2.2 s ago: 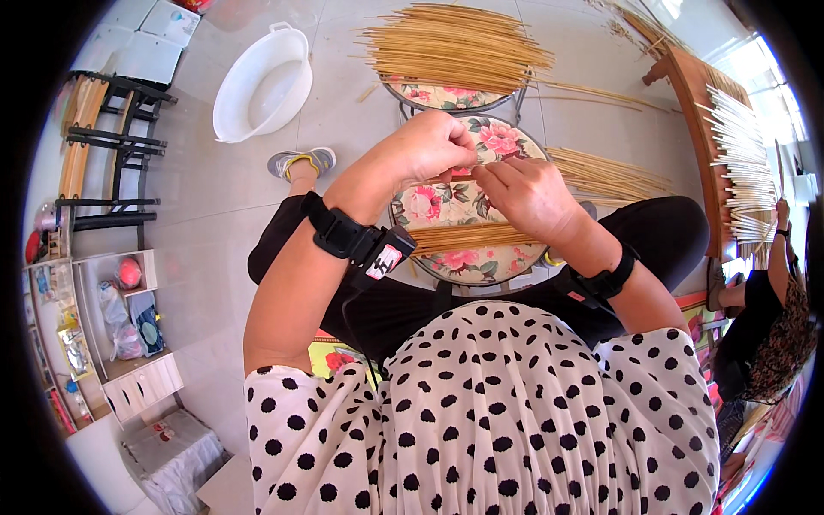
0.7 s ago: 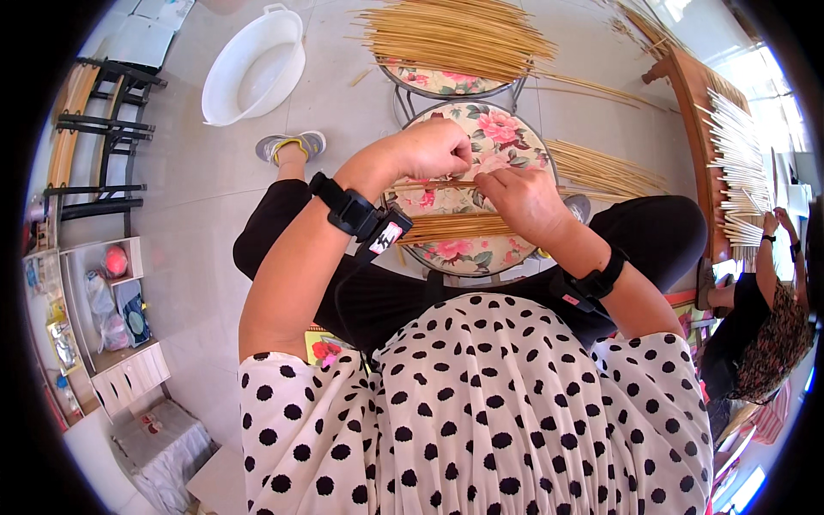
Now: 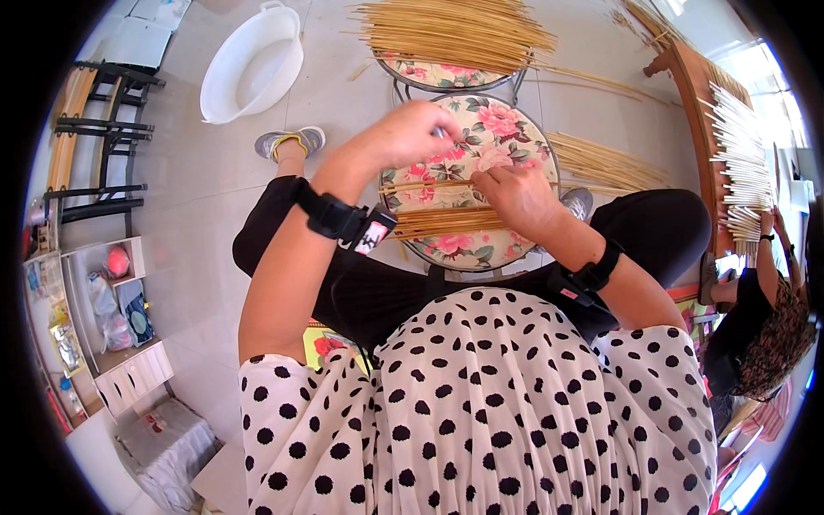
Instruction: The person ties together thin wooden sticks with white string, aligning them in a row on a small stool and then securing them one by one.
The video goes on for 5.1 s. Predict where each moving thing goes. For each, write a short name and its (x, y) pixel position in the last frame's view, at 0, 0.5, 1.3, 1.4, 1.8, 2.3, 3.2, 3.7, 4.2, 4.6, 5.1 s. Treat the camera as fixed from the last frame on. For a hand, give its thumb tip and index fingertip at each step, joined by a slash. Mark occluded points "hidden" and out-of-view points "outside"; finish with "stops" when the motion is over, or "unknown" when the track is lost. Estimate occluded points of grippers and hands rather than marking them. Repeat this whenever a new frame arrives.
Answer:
white tying string: (465, 160) (462, 153) (466, 172) (462, 163) (448, 155) (469, 174) (463, 172) (462, 170) (457, 169) (456, 168) (450, 165)
left hand: (448, 143)/(453, 133) (443, 133)/(441, 133) (455, 164)/(453, 163) (449, 151)/(446, 151) (423, 130)/(419, 128) (458, 161)/(459, 159) (447, 158)/(442, 158) stops
right hand: (492, 192)/(486, 183) (491, 191)/(487, 185) (492, 190)/(487, 184) (489, 192)/(486, 186) (489, 198)/(484, 192) (487, 201)/(482, 193) (490, 201)/(483, 191) (483, 204)/(481, 192) (466, 249)/(464, 201) (471, 259)/(462, 206) (488, 261)/(486, 208)

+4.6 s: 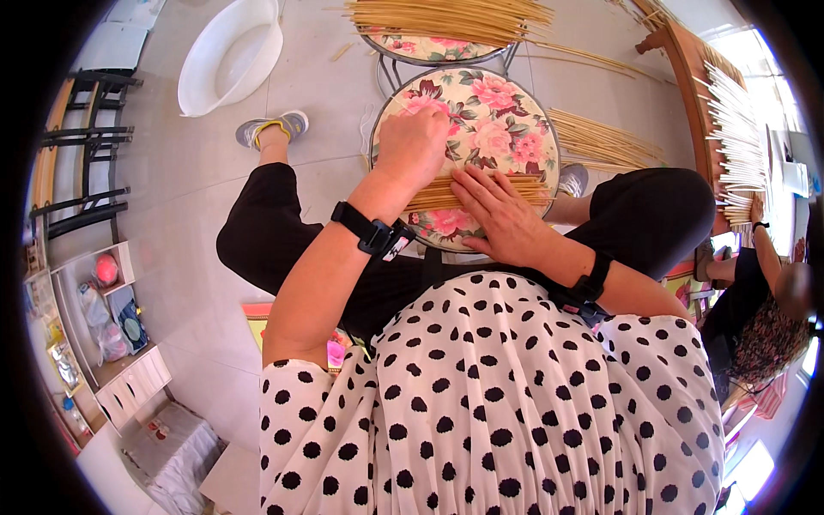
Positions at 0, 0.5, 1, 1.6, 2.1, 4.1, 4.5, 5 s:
white tying string: (449, 144) (443, 142) (448, 137) (418, 122) (418, 122) (418, 120) (417, 116) (428, 126)
left hand: (434, 131)/(434, 130) (433, 135)/(432, 135) (441, 130)/(440, 129) (389, 171)/(382, 170) (434, 227)/(428, 225) (459, 159)/(466, 144) (463, 153)/(463, 150) (452, 218)/(447, 214)
right hand: (469, 240)/(458, 184) (487, 241)/(484, 185) (475, 246)/(471, 185) (475, 246)/(472, 187) (476, 245)/(473, 185) (480, 222)/(479, 179) (480, 227)/(479, 180) (475, 230)/(477, 180)

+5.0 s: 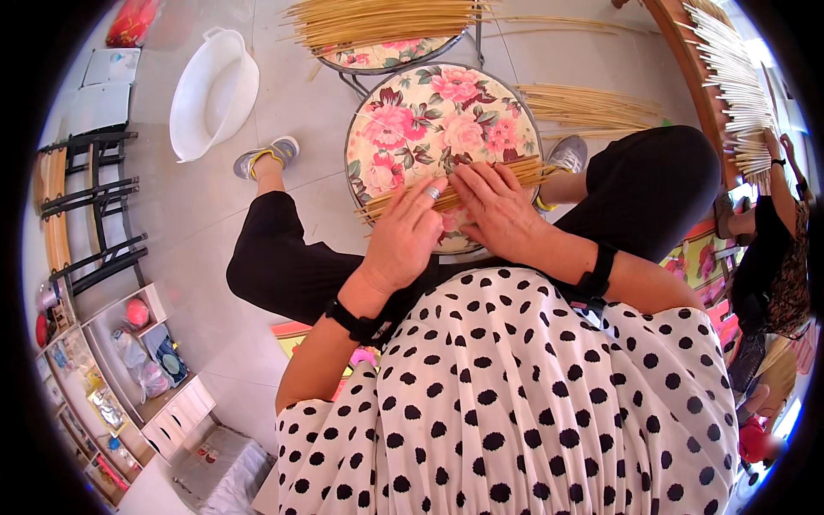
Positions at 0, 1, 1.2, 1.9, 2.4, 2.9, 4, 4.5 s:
left hand: (437, 222)/(431, 219) (440, 239)/(433, 236) (439, 238)/(431, 235) (437, 171)/(441, 162) (441, 162)/(442, 155) (444, 221)/(440, 214) (421, 217)/(414, 217) (413, 219)/(409, 217)
right hand: (466, 228)/(457, 178) (481, 244)/(476, 184) (480, 246)/(474, 185) (480, 248)/(472, 186) (481, 249)/(471, 186) (477, 249)/(469, 184) (453, 237)/(446, 179) (445, 239)/(434, 182)

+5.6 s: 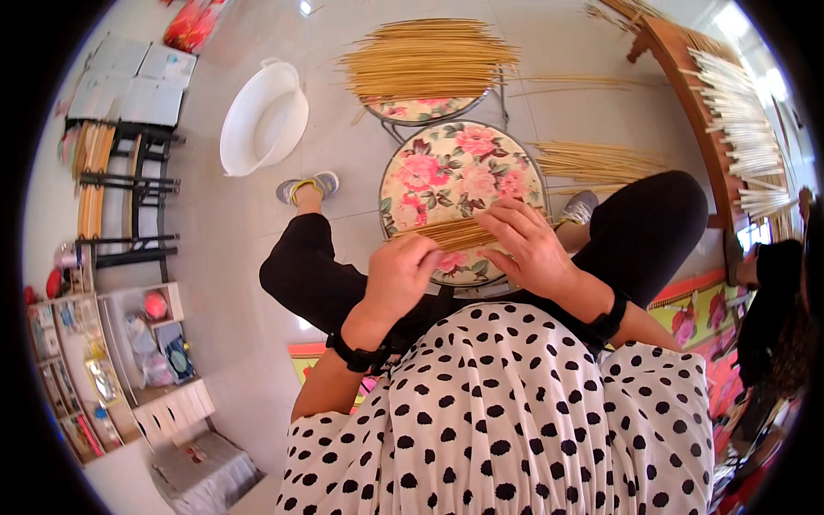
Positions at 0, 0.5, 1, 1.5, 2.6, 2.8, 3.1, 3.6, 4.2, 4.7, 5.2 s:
spool of white string: (659, 336) (659, 336) (659, 336) (659, 336) (659, 336) (659, 336) (659, 336) (659, 336) (665, 335) (671, 333) (676, 334)
left hand: (438, 253)/(435, 252) (458, 258)/(453, 255) (454, 222)/(451, 225) (457, 188)/(463, 162) (493, 196)/(506, 182) (488, 200)/(500, 185) (507, 208)/(510, 194) (508, 206)/(509, 202) (511, 206)/(513, 187) (488, 203)/(499, 190) (489, 202)/(501, 190)
right hand: (489, 255)/(481, 217) (498, 263)/(494, 251) (497, 249)/(508, 245) (681, 217)/(693, 221) (655, 352)/(653, 356) (658, 350)/(656, 354) (654, 349)/(652, 354) (650, 346)/(648, 350) stops

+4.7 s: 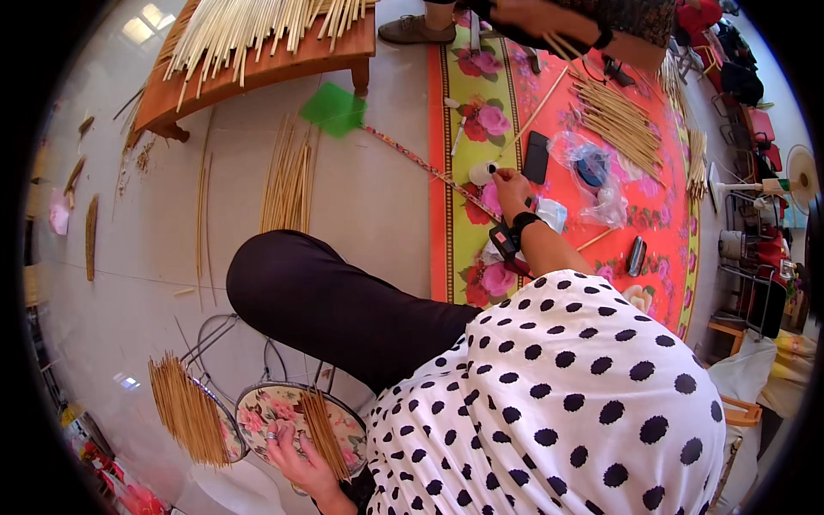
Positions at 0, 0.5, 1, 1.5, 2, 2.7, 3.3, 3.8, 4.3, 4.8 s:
right hand: (494, 174)/(499, 173) (492, 174)/(501, 171) (495, 165)/(502, 164) (498, 159)/(501, 161) (511, 141)/(511, 143) (395, 140)/(401, 101) (397, 156)/(369, 142) (381, 181)/(358, 179) (377, 177)/(363, 177) (379, 184)/(361, 170)

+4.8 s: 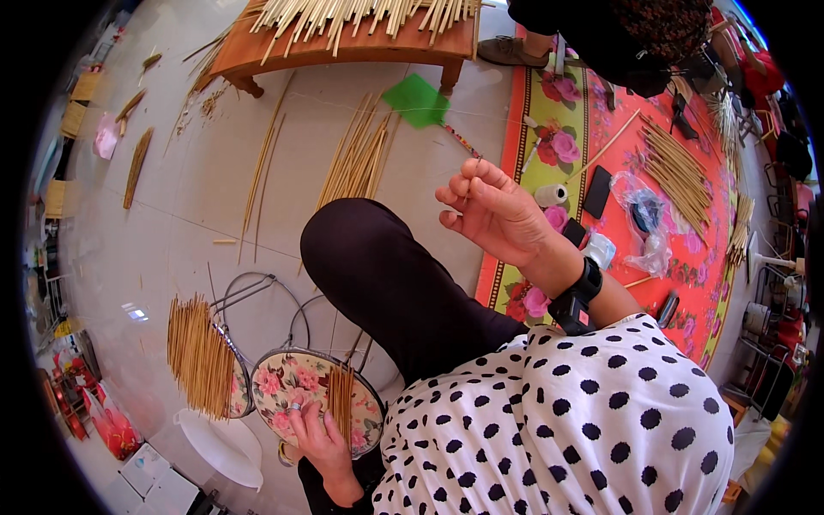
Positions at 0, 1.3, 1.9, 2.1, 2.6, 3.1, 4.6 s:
right hand: (480, 183)/(466, 165) (561, 204)/(565, 207) (570, 186)/(573, 187) (565, 187)/(568, 186) (562, 188)/(565, 186) (557, 187)/(559, 186) (556, 188)/(558, 188)

